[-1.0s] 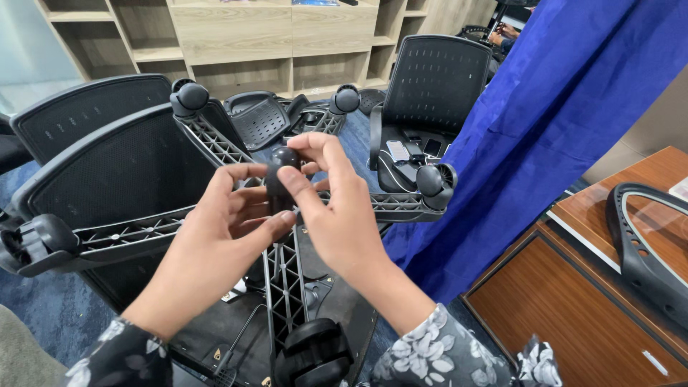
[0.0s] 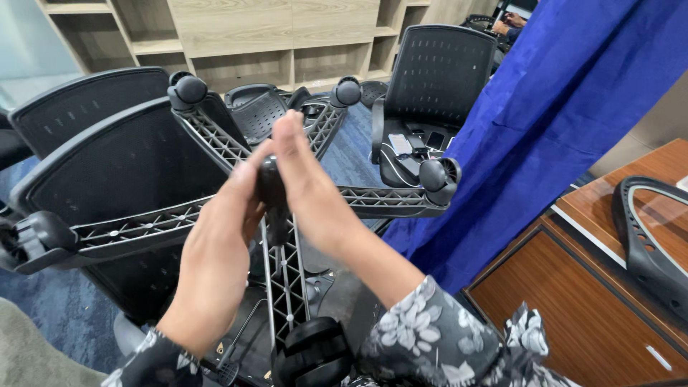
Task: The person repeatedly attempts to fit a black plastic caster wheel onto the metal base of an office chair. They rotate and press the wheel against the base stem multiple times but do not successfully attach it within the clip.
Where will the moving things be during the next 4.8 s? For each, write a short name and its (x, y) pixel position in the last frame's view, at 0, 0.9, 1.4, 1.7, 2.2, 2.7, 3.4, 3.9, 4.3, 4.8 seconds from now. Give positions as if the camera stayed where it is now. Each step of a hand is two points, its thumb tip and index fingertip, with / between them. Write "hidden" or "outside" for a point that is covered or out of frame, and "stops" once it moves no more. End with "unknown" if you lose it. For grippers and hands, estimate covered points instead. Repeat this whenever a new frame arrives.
black-handled screwdriver: (274, 199) (275, 199) (241, 169) (280, 197) (262, 178) (234, 195) (261, 204) (273, 200) (265, 206) (206, 192)
left hand: (241, 175)/(271, 149) (236, 160)/(240, 113) (202, 144)/(238, 127) (262, 186)/(271, 142) (270, 189)/(242, 155) (204, 139)/(231, 121) (227, 165)/(257, 134) (268, 177)/(253, 155) (254, 192)/(240, 151) (171, 137)/(200, 127)
right hand: (289, 132)/(294, 112) (265, 166)/(277, 142) (251, 170)/(267, 124) (296, 131)/(301, 108) (239, 181)/(261, 161) (243, 176)/(239, 149) (276, 130)/(277, 112) (286, 127)/(282, 128) (256, 165)/(259, 155) (206, 223)/(232, 179)

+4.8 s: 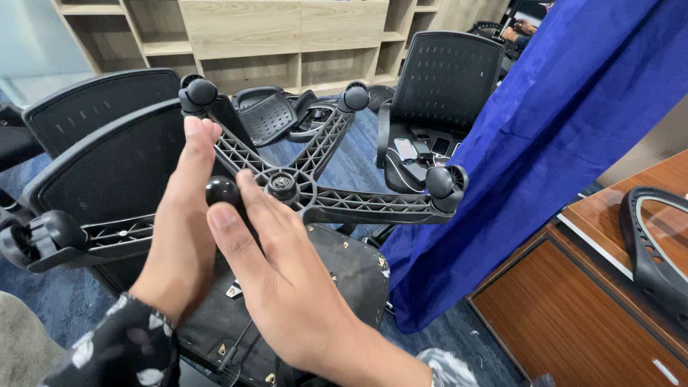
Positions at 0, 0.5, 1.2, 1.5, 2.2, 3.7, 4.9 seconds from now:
black-handled screwdriver: (222, 193) (272, 209) (291, 179) (295, 175) (269, 183) (251, 206) (277, 221)
left hand: (190, 138)/(217, 128) (244, 169)/(257, 140) (307, 194)/(274, 174) (305, 203)/(271, 167) (230, 153)/(259, 121) (240, 170)/(217, 111) (248, 164)/(245, 129)
right hand: (226, 225)/(248, 181) (294, 143)/(271, 137) (264, 189)/(293, 157) (280, 185)/(295, 160) (265, 185)/(281, 144) (239, 224)/(272, 170) (269, 187)/(269, 158)

